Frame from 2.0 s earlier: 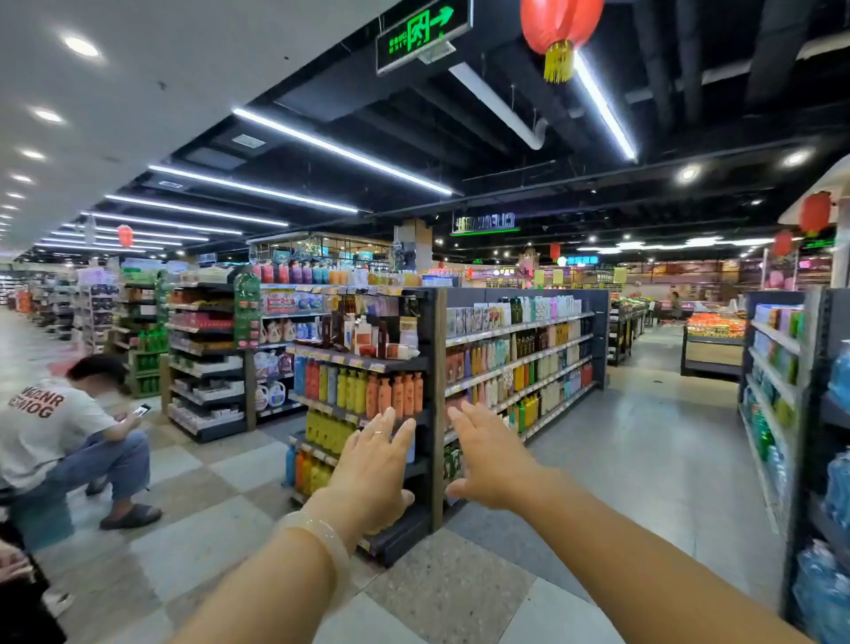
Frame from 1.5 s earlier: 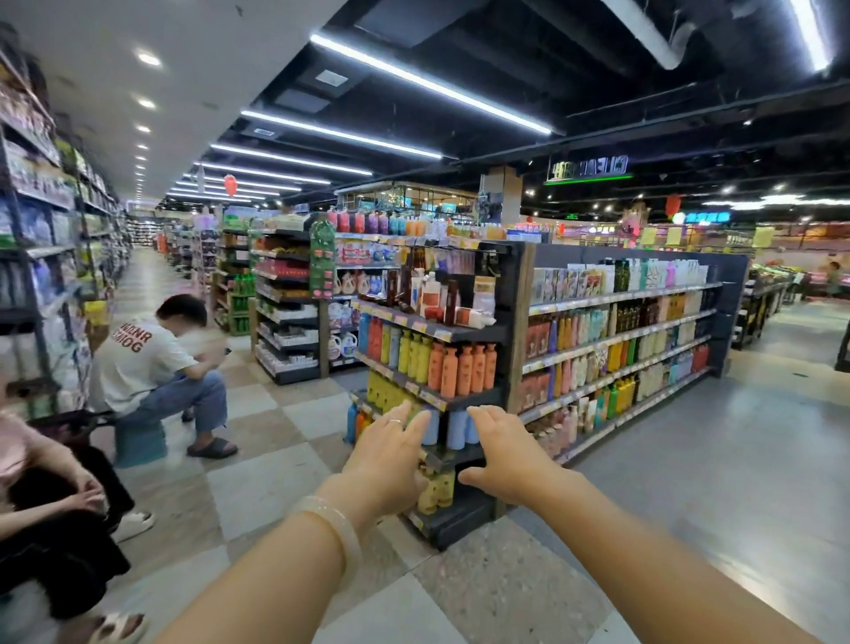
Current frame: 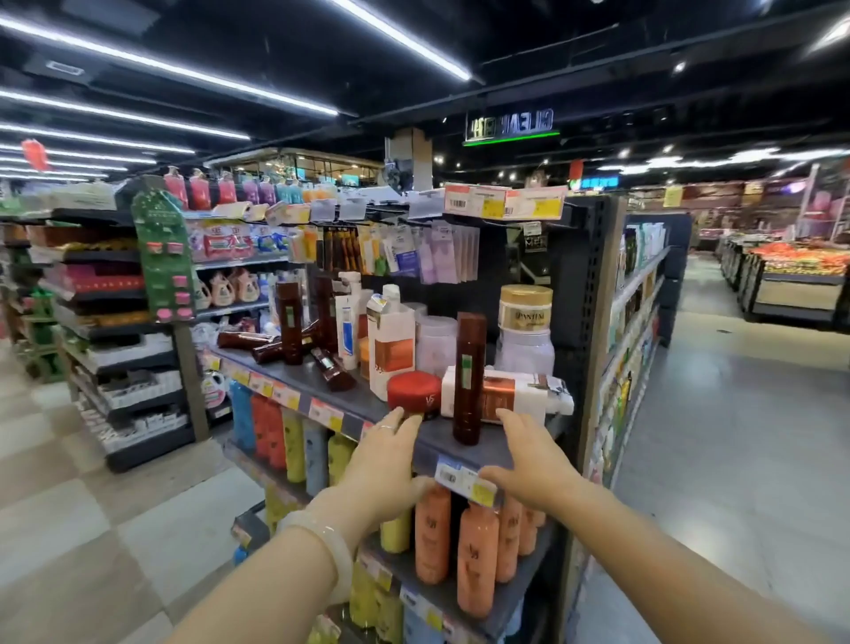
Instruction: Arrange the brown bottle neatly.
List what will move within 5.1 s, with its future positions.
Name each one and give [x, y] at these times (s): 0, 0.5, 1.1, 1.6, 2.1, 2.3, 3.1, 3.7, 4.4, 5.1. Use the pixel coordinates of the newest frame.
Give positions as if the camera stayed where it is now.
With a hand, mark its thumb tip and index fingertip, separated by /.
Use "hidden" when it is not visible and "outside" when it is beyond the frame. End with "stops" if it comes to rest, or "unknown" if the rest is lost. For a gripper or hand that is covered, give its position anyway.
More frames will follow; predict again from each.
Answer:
brown bottle with green label: [469, 378] [469, 378] [471, 364] [468, 368] [385, 341] [359, 339] [363, 344] [351, 342] stops
brown bottle with green label: [329, 368] [329, 368] [329, 368] [329, 368] [329, 368] [329, 368] [333, 370] [332, 349] [324, 320] [320, 326]
left hand: [434, 472]/[419, 404] [451, 412]/[446, 371] [461, 385]/[462, 360] [413, 395]/[416, 371] [348, 381]/[358, 372] [317, 367]/[333, 353] [329, 367]/[356, 354] [330, 355]/[342, 334] [323, 334]/[322, 314] [296, 341]/[294, 333]
right hand: [475, 462]/[493, 401] [453, 421]/[474, 387] [455, 414]/[461, 387] [447, 408]/[463, 380] [362, 372]/[381, 353] [343, 370]/[359, 351] [341, 371]/[361, 356] [335, 364]/[332, 355] [300, 354]/[323, 338] [301, 355]/[318, 341]

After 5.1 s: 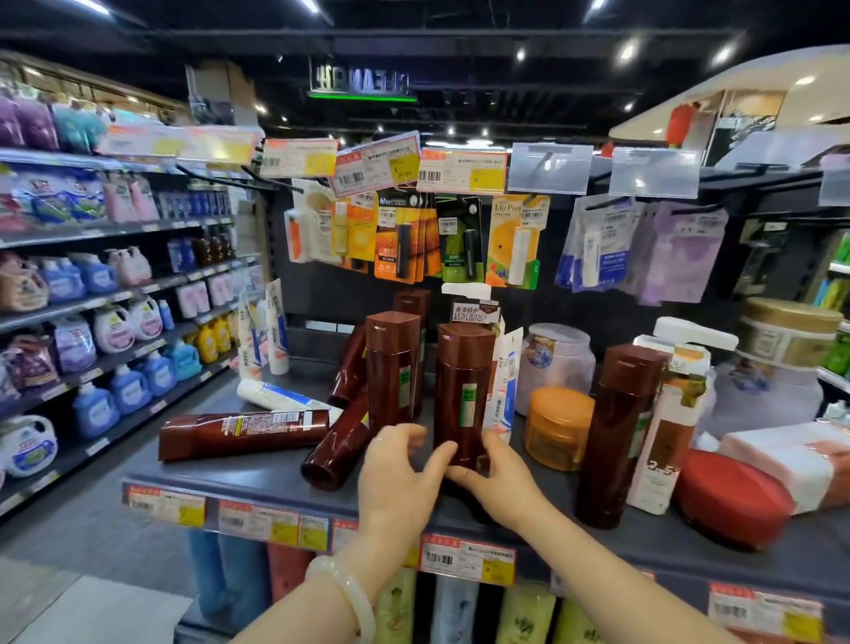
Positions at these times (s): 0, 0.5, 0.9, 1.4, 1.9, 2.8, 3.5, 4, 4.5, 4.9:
brown bottle with green label: [619, 436] [619, 436] [619, 436] [619, 436] [619, 436] [620, 420] [394, 405] [390, 403] [389, 413] [389, 413]
brown bottle with green label: [462, 396] [461, 409] [459, 410] [422, 395] [397, 387] [387, 386] stops
brown bottle with green label: [393, 374] [400, 368] [407, 356] [398, 366] stops
brown bottle with yellow label: [244, 434] [244, 434] [244, 434] [244, 434] [244, 434] [244, 434] [244, 434] [244, 434] [275, 431] [252, 431]
left hand: [452, 443]/[427, 422] [420, 417]/[390, 396] [430, 402]/[409, 378] [386, 450]/[386, 401] [417, 420]/[399, 397] [624, 484]/[585, 430] [407, 467]/[388, 429] [392, 461]/[374, 422] [251, 445]/[235, 398] [213, 453]/[234, 400]
right hand: [444, 464]/[453, 424] [438, 463]/[459, 417] [432, 461]/[456, 409] [399, 457]/[420, 422] [410, 469]/[431, 433] [581, 494]/[607, 459] [382, 479]/[406, 463] [368, 479]/[399, 455] [313, 522]/[319, 501] [236, 440]/[249, 409]

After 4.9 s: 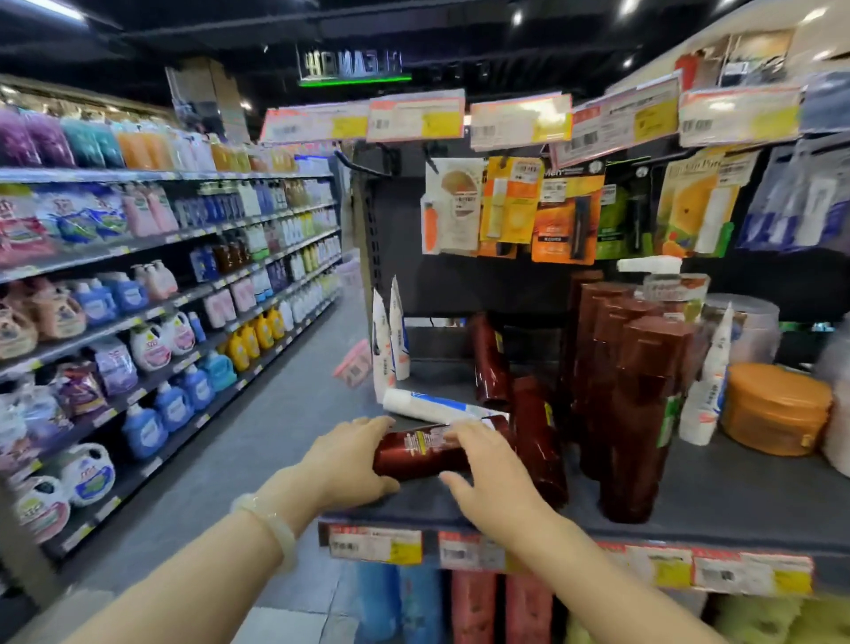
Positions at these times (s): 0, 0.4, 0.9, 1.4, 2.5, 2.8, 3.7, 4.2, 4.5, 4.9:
brown bottle with yellow label: [432, 449] [414, 454] [403, 379] [439, 382] [423, 369] [423, 368] [395, 362] [388, 362] [385, 367] [389, 369]
brown bottle with yellow label: [537, 438] [537, 438] [537, 438] [537, 438] [525, 405] [486, 382] [431, 378] stops
left hand: [399, 478]/[397, 416] [385, 490]/[382, 416] [403, 405]/[394, 341] [436, 449]/[442, 388] [434, 426]/[427, 386] [434, 427]/[429, 385] [409, 426]/[411, 381] [403, 425]/[402, 383] [398, 433]/[389, 381] [401, 438]/[388, 389]
right hand: [436, 464]/[435, 426] [447, 461]/[435, 407] [409, 411]/[411, 379] [426, 417]/[422, 383] [503, 441]/[543, 436] [453, 433]/[504, 397] [399, 435]/[436, 392] [402, 431]/[442, 382] [491, 402]/[504, 373] [465, 366]/[493, 372]

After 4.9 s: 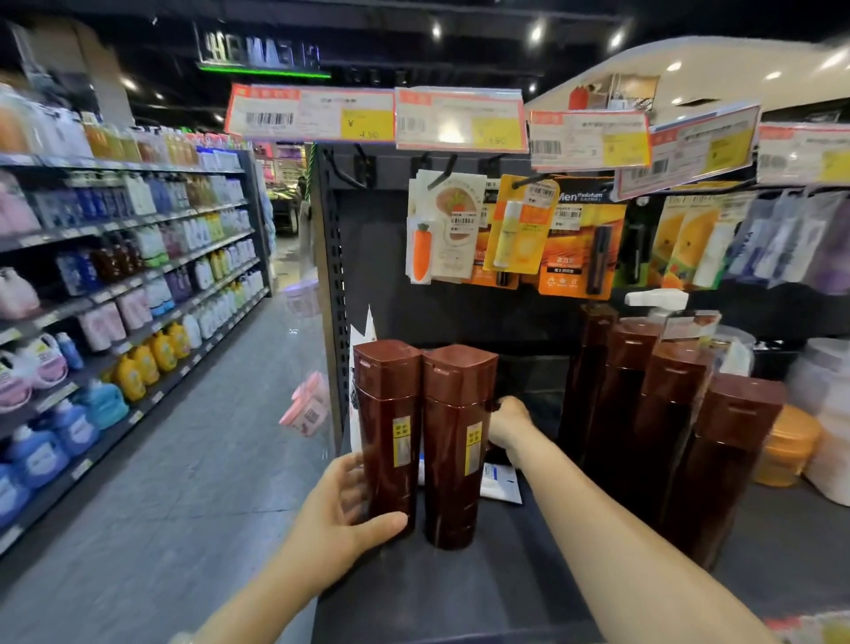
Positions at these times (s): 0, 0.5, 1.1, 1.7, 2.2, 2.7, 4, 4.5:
brown bottle with yellow label: [501, 410] [517, 385] [540, 453] [549, 460] [554, 458] [558, 459] [514, 368] [494, 381]
left hand: [410, 525]/[382, 456] [424, 540]/[395, 518] [517, 569]/[494, 536] [484, 560]/[484, 550] [347, 504]/[339, 470] [413, 508]/[410, 444] [423, 522]/[431, 475] [424, 531]/[431, 474]
right hand: [456, 410]/[481, 410] [494, 414]/[527, 391] [510, 500]/[540, 455] [522, 533]/[542, 479] [520, 553]/[586, 479] [505, 511]/[553, 486] [485, 426]/[520, 402] [496, 487]/[481, 442]

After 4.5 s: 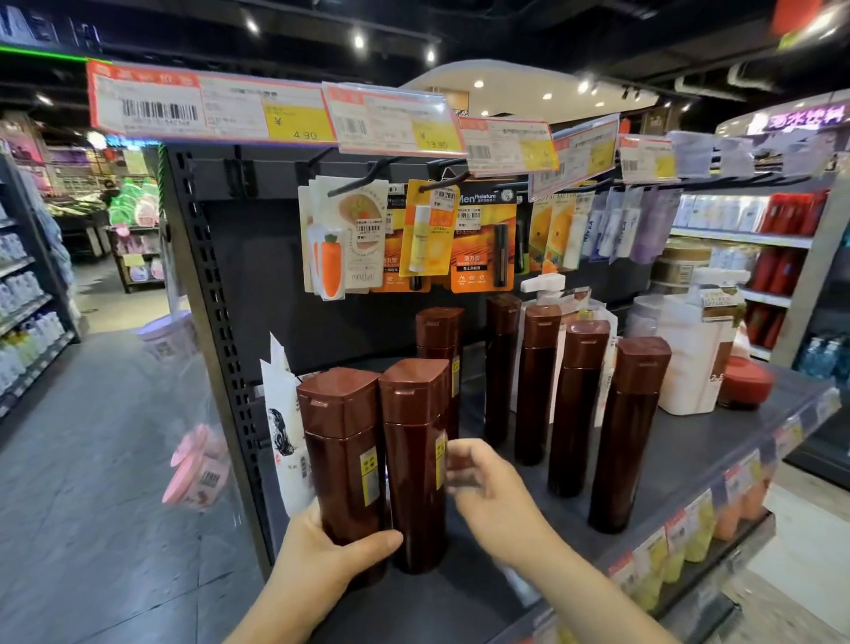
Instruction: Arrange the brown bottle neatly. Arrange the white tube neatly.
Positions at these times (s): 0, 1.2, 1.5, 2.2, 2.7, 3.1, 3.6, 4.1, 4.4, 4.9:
brown bottle with yellow label: [345, 471] [371, 465] [457, 456] [508, 433] stops
white tube with blue stripe: [448, 488] [448, 488] [448, 488] [448, 488] [392, 493] [389, 451] [335, 483] [338, 476] [331, 464] [326, 455]
left hand: [407, 562]/[393, 499] [418, 541]/[397, 486] [490, 536]/[480, 475] [373, 557]/[362, 507] [387, 502]/[368, 474] [401, 494]/[378, 445] [359, 539]/[350, 503] [336, 538]/[349, 504] [331, 533]/[330, 511] [331, 519]/[327, 504]
right hand: [458, 488]/[434, 449] [465, 487]/[486, 442] [449, 523]/[464, 486] [488, 481]/[505, 446] [487, 478]/[519, 439] [389, 543]/[404, 498] [330, 539]/[335, 502] [331, 554]/[333, 518] [312, 550]/[342, 516] [315, 527]/[341, 512]

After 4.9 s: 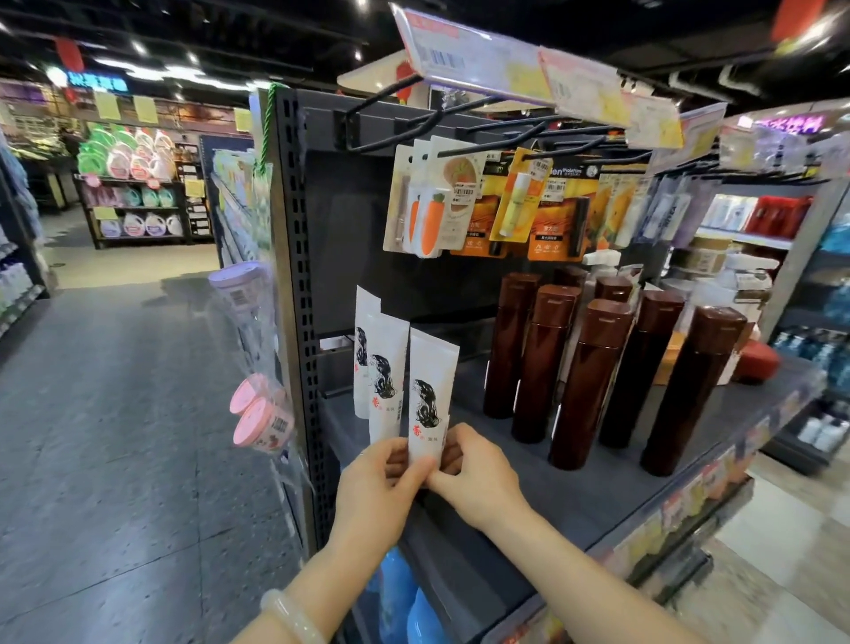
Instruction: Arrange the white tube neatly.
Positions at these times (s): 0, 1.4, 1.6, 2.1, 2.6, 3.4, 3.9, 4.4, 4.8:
white tube with blue stripe: [429, 398] [441, 423] [441, 423] [441, 423] [441, 423] [441, 423] [441, 423] [428, 390] [418, 365]
white tube with blue stripe: hidden [679, 344] [679, 344] [655, 339] [715, 349] [676, 421] [464, 474] [479, 452] [480, 476]
left hand: [433, 454]/[426, 442] [783, 466]/[749, 417] [752, 440]/[707, 391] [686, 401]/[639, 369] [712, 401]/[685, 372] [672, 502]/[661, 456] [469, 548]/[467, 505] [499, 528]/[499, 500] [498, 530]/[481, 499]
right hand: [415, 462]/[433, 451] [769, 440]/[785, 441] [737, 403]/[735, 389] [635, 350]/[630, 324] [704, 387]/[690, 359] [679, 493]/[677, 459] [470, 547]/[453, 490] [437, 480]/[429, 425] [424, 469]/[412, 432]

